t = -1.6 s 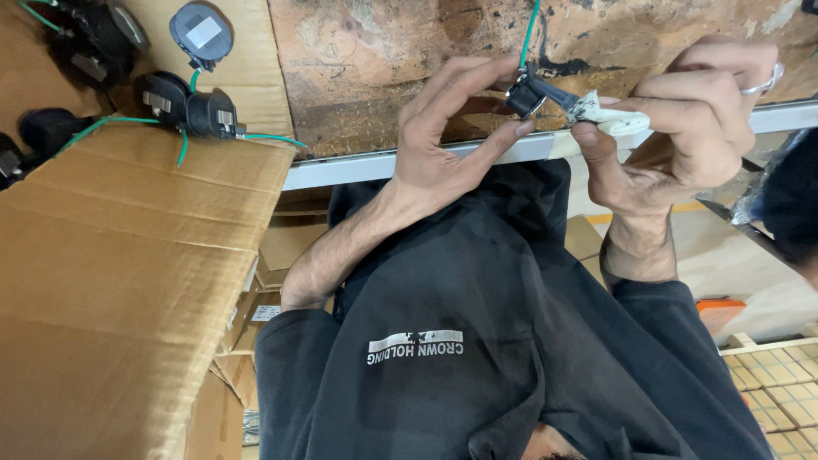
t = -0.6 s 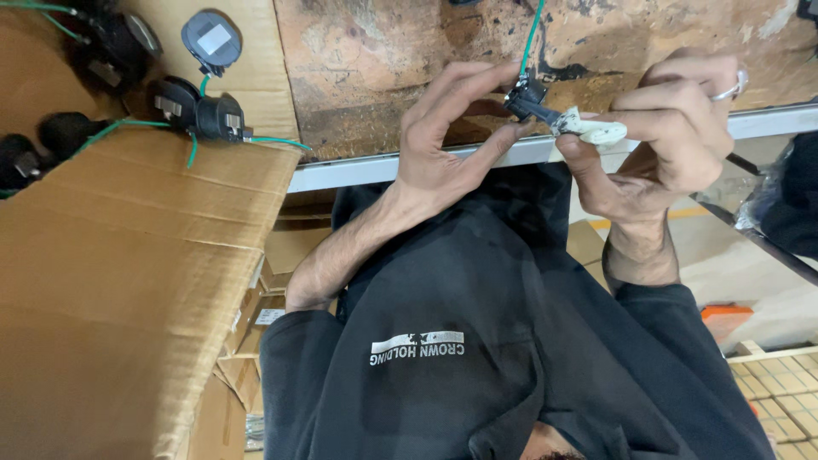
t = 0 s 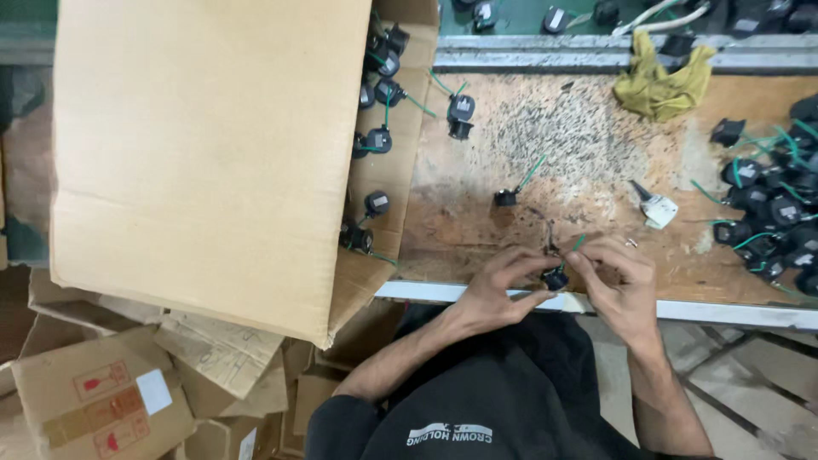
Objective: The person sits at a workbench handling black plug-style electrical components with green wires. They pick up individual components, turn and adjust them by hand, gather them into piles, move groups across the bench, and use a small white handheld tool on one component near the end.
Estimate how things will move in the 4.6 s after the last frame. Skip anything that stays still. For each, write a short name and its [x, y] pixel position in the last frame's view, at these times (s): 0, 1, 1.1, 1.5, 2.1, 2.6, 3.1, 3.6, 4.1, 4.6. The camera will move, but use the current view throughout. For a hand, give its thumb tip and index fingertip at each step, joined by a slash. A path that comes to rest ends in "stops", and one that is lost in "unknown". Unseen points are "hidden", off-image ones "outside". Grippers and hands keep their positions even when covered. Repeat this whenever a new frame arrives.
left hand: [549, 294]/[556, 261] [461, 258]/[458, 255] [455, 257]/[452, 257] [448, 260]/[442, 262] [445, 263]/[442, 267] [444, 264]/[438, 269] [443, 265]/[441, 264] [362, 331]/[375, 231] [353, 344]/[380, 228] [408, 330]/[413, 240]
right hand: [576, 253]/[580, 245] [404, 236]/[382, 186] [348, 232]/[325, 193] [326, 229]/[312, 211] [335, 238]/[322, 223] [338, 235]/[323, 221] [334, 234]/[317, 220] [324, 225]/[306, 211] [328, 235]/[324, 224] [337, 240]/[331, 227]

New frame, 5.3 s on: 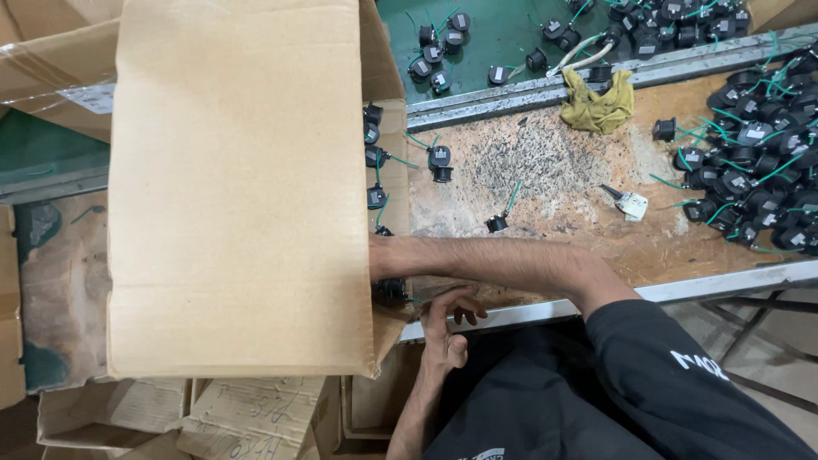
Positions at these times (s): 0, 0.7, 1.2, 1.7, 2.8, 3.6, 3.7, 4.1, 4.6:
bunch of black components with green wires: [389, 284] [389, 264] [391, 262] [392, 261] [417, 232] [419, 244] [419, 244] [419, 244] [418, 232]
left hand: [464, 338]/[467, 288] [464, 324]/[474, 286] [472, 318]/[483, 298] [472, 318]/[485, 300] [479, 312]/[488, 300] [475, 297]/[480, 304] [475, 295]/[480, 302] [475, 294]/[480, 302] [483, 287]/[445, 268]
right hand: [319, 287]/[305, 272] [325, 214]/[324, 204] [351, 300]/[328, 284] [356, 289]/[327, 270] [369, 285]/[340, 272] [323, 170]/[305, 129] [310, 160]/[303, 121] [305, 149]/[284, 120] [384, 208]/[373, 165]

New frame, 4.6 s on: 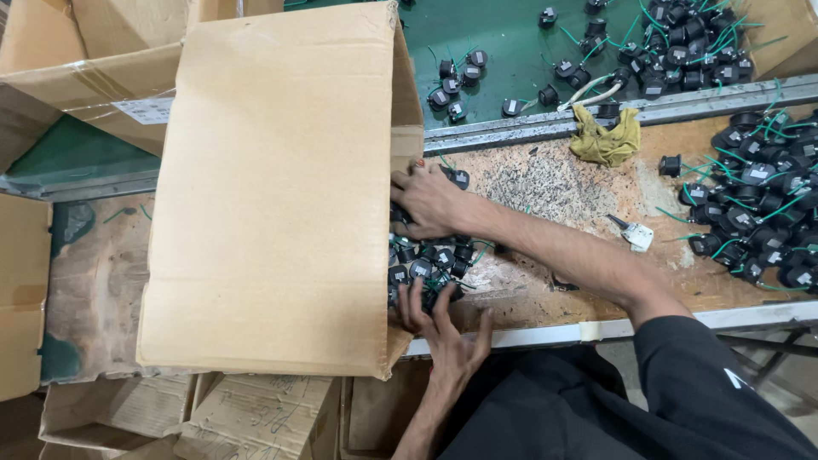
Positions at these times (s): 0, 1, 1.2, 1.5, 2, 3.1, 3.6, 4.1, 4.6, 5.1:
bunch of black components with green wires: [428, 253] [447, 244] [447, 244] [448, 244] [450, 244] [470, 230] stops
left hand: [488, 310]/[452, 289] [489, 294]/[430, 270] [488, 293]/[423, 264] [482, 295]/[429, 264] [494, 302]/[436, 274] [488, 312]/[470, 290] [473, 322]/[466, 324] [496, 312]/[492, 314] [497, 307]/[495, 305] [498, 309]/[496, 307]
right hand: [397, 229]/[389, 187] [482, 257]/[481, 210] [485, 244]/[487, 194] [494, 250]/[500, 198] [539, 253]/[535, 231] [572, 283]/[577, 263] [582, 310]/[591, 305] [603, 297]/[612, 293] [609, 283]/[617, 284] [611, 284]/[620, 284]

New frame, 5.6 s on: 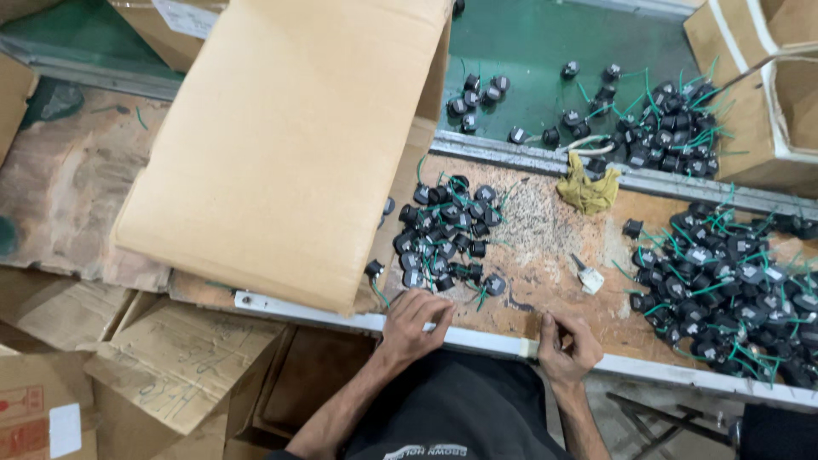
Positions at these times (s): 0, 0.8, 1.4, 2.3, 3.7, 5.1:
black component with green wire: [495, 284] [495, 284] [495, 284] [495, 284] [551, 329] [518, 357]
left hand: [449, 307]/[447, 303] [452, 309]/[445, 304] [452, 302]/[448, 298] [437, 343]/[428, 315] [465, 340]/[450, 287] [513, 354]/[513, 332]
right hand: [549, 313]/[554, 315] [531, 298]/[537, 295] [543, 306]/[548, 308] [546, 318]/[552, 316] [549, 337]/[548, 322] [511, 376]/[514, 353]

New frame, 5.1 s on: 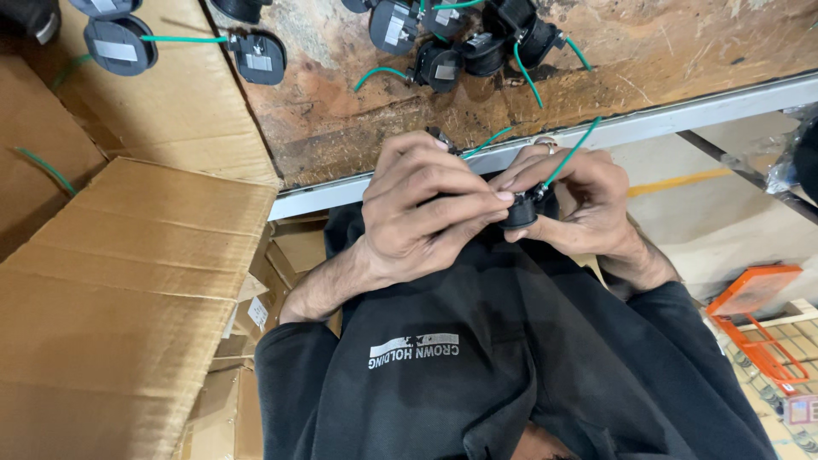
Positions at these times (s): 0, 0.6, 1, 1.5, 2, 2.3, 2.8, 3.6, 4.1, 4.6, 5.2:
black component with green wire: [519, 210] [524, 206] [508, 162] [509, 184] [488, 206] [497, 212] [499, 222] [456, 200] [437, 151] [435, 166] [493, 173]
left hand: [508, 218]/[503, 197] [506, 208]/[493, 195] [482, 176]/[476, 169] [475, 180]/[471, 173] [458, 190]/[452, 183] [469, 199]/[463, 189] [472, 210]/[467, 201] [424, 184]/[423, 177] [415, 142]/[412, 130] [416, 155]/[410, 143] [466, 176]/[458, 177]
right hand: [509, 228]/[513, 187] [518, 219]/[525, 177] [504, 158]/[510, 117] [534, 175]/[506, 111] [482, 221]/[489, 158] [485, 221]/[496, 176] [486, 230]/[497, 185] unknown

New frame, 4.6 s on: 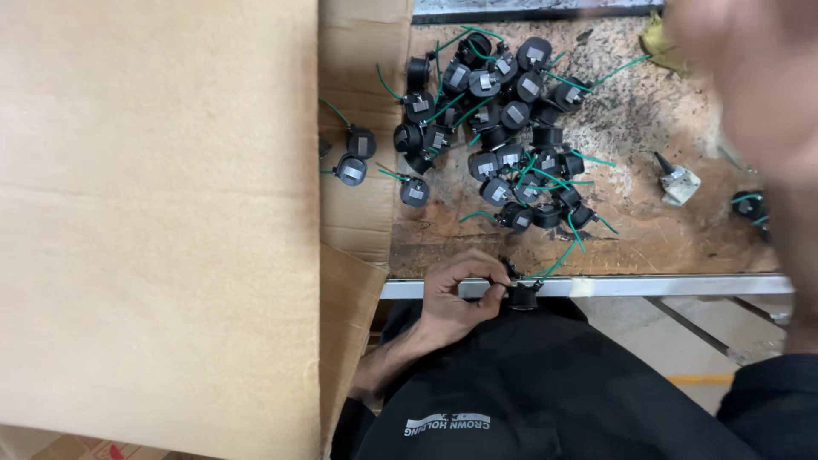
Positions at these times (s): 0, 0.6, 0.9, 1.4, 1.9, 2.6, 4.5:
black component with green wire: [521, 296] [564, 306] [574, 308] [583, 316] [659, 293] [621, 248] hidden
black component with green wire: [509, 270] [509, 270] [509, 270] [509, 270] [509, 270] [526, 285] [556, 279]
left hand: [500, 289]/[501, 279] [546, 307]/[544, 304] [578, 322]/[565, 310] [582, 322]/[569, 316] [536, 307]/[519, 275] [524, 291]/[528, 266] [554, 299]/[551, 253]
right hand: [603, 101]/[617, 42] [564, 329]/[566, 282] [563, 331]/[567, 291] [577, 342]/[573, 298] [611, 283]/[633, 278] [577, 241]/[608, 217] unknown

